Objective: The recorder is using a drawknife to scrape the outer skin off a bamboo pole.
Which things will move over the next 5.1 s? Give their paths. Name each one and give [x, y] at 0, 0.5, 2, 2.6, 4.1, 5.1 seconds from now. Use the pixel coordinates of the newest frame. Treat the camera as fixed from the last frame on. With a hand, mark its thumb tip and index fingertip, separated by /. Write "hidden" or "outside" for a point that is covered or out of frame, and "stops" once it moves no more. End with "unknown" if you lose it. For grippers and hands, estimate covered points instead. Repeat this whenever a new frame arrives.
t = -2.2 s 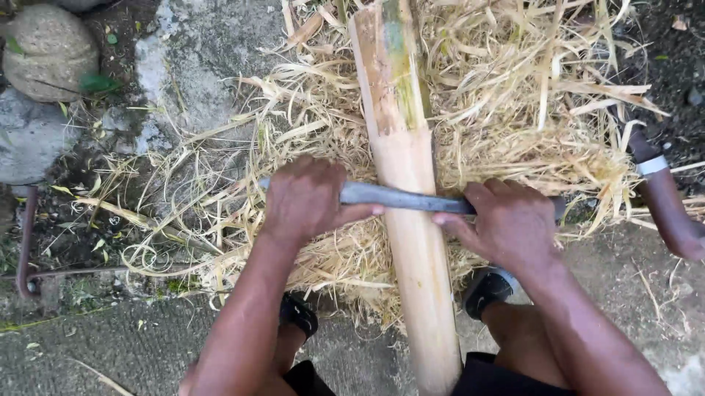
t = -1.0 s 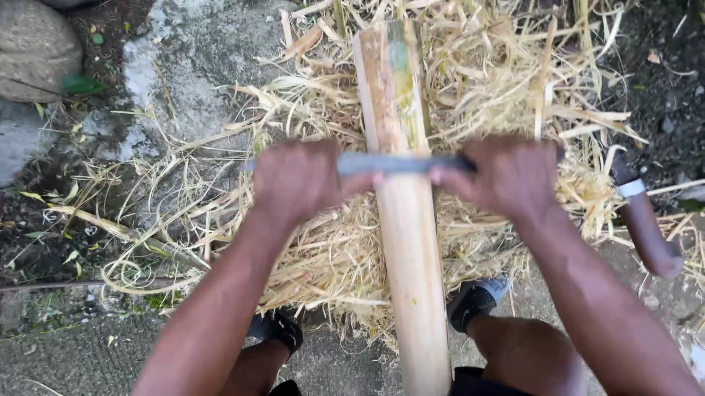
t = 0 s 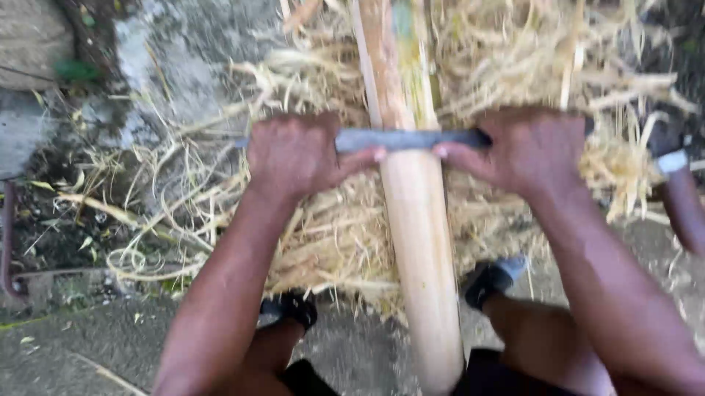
long steel knife with dark handle: [414, 139] [416, 153] [402, 6] [419, 197] [401, 32] [414, 171]
left hand: [378, 164]/[322, 156] [384, 173]/[330, 148] [369, 64]/[307, 40] [373, 197]/[326, 178] [365, 55]/[305, 46] [378, 174]/[323, 158]
right hand: [441, 160]/[493, 155] [441, 171]/[485, 160] [442, 63]/[505, 70] [440, 198]/[493, 202] [428, 44]/[483, 45] [441, 180]/[493, 175]

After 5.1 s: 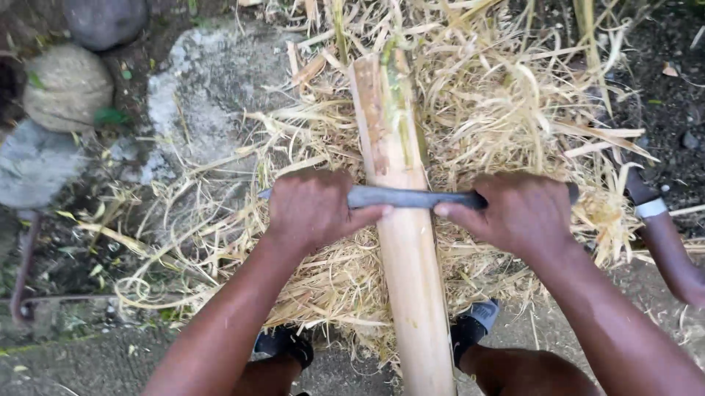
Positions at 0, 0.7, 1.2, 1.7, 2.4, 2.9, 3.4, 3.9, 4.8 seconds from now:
long steel knife with dark handle: [419, 199] [413, 107] [433, 181] [432, 153] [429, 134] [415, 132] [443, 227] [439, 143] [423, 140]
left hand: [385, 201]/[333, 186] [381, 125]/[324, 116] [389, 201]/[342, 195] [392, 201]/[355, 189] [389, 150]/[337, 145] [382, 151]/[327, 141] [420, 240]/[361, 209] [412, 162]/[340, 130] [394, 150]/[333, 138]
right hand: [445, 207]/[494, 204] [434, 121]/[493, 128] [461, 198]/[528, 194] [451, 205]/[513, 205] [459, 144]/[521, 137] [431, 144]/[488, 139] [465, 248]/[504, 251] [460, 163]/[507, 178] [448, 143]/[502, 148]

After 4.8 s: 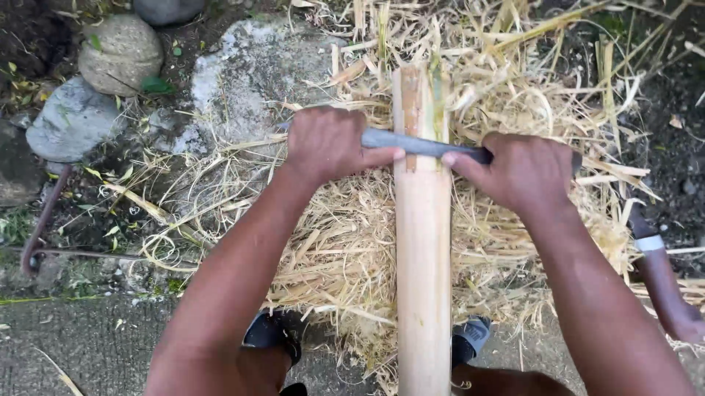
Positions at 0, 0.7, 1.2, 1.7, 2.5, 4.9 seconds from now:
long steel knife with dark handle: [427, 147] [429, 182] [436, 95] [436, 44] [417, 34] [421, 181]
left hand: [401, 151]/[347, 139] [394, 198]/[343, 187] [399, 120]/[346, 117] [403, 63]/[345, 56] [388, 50]/[340, 32] [408, 150]/[353, 115]
right hand: [449, 152]/[498, 164] [443, 198]/[494, 199] [447, 117]/[500, 117] [457, 57]/[508, 54] [438, 52]/[487, 51] [447, 165]/[484, 183]

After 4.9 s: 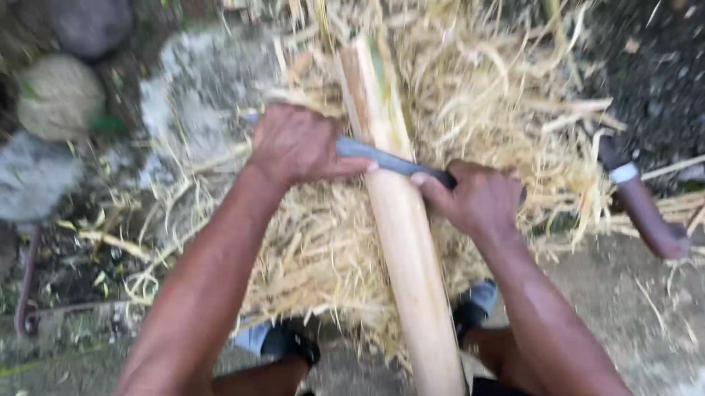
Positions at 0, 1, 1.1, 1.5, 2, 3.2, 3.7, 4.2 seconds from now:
long steel knife with dark handle: [390, 162] [379, 62] [371, 36] [372, 111] [378, 83] hidden [392, 131] [395, 183]
left hand: [369, 134]/[307, 106] [354, 85]/[289, 61] [357, 55]/[286, 20] [350, 130]/[294, 130] [348, 102]/[291, 102] unknown
right hand: [413, 141]/[455, 151] [416, 72]/[451, 81] [408, 48]/[455, 59] [391, 122]/[446, 125] [398, 98]/[452, 90] unknown

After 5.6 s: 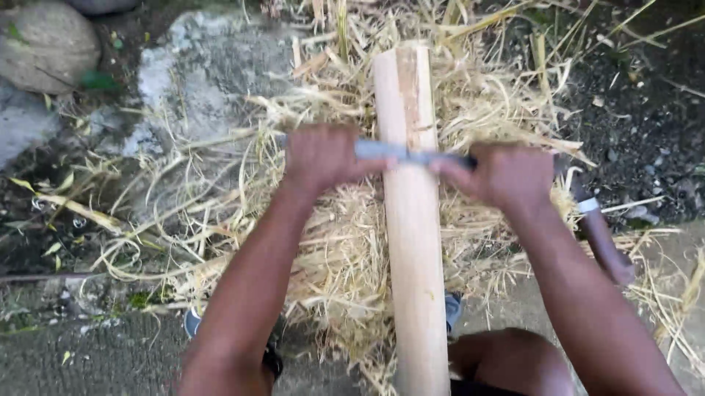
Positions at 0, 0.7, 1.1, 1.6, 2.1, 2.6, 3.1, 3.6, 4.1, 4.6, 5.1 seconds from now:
long steel knife with dark handle: [419, 156] [412, 92] [361, 109] [361, 106] [362, 103] [369, 117] [416, 127] [428, 131] [433, 136] [435, 171] [431, 166]
left hand: [390, 161]/[339, 152] [387, 108]/[332, 97] [332, 125]/[276, 120] [333, 121]/[277, 115] [333, 122]/[277, 118] [352, 130]/[291, 119] [399, 134]/[344, 122] [403, 142]/[350, 127] [410, 144]/[351, 127] [404, 177]/[354, 159] [407, 178]/[346, 163]
right hand: [433, 164]/[483, 170] [425, 110]/[470, 104] [376, 123]/[418, 101] [372, 117]/[418, 108] [369, 123]/[412, 101] [389, 133]/[425, 123] [434, 142]/[474, 149] [447, 149]/[492, 163] [454, 151]/[499, 166] [450, 185]/[499, 198] [453, 194]/[490, 208]

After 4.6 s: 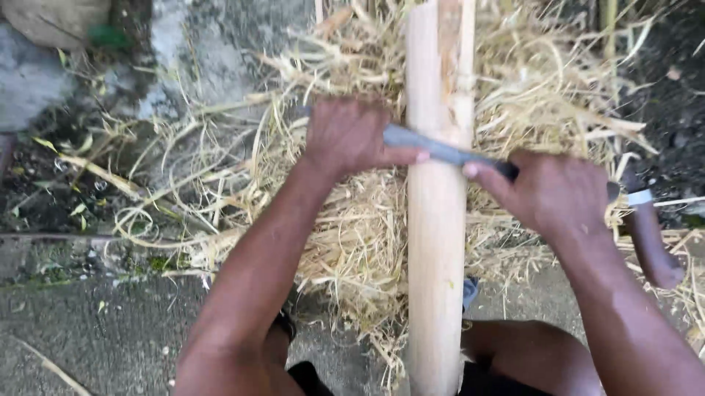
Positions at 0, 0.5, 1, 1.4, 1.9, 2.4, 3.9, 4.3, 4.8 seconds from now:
long steel knife with dark handle: [454, 155] [451, 150] [446, 130] [453, 132] [451, 24] [466, 101] [463, 21] [449, 52] outside
left hand: [420, 160]/[368, 137] [423, 161]/[359, 141] [430, 139]/[368, 113] [443, 110]/[366, 85] [440, 42]/[367, 12] [430, 112]/[370, 95] [438, 39]/[369, 26] [416, 63]/[347, 56] outside
right hand: [470, 172]/[522, 188] [472, 181]/[511, 199] [473, 145]/[512, 163] [484, 120]/[517, 139] [472, 49]/[520, 60] [486, 129]/[542, 140] [482, 41]/[533, 53] [465, 75]/[517, 83] outside

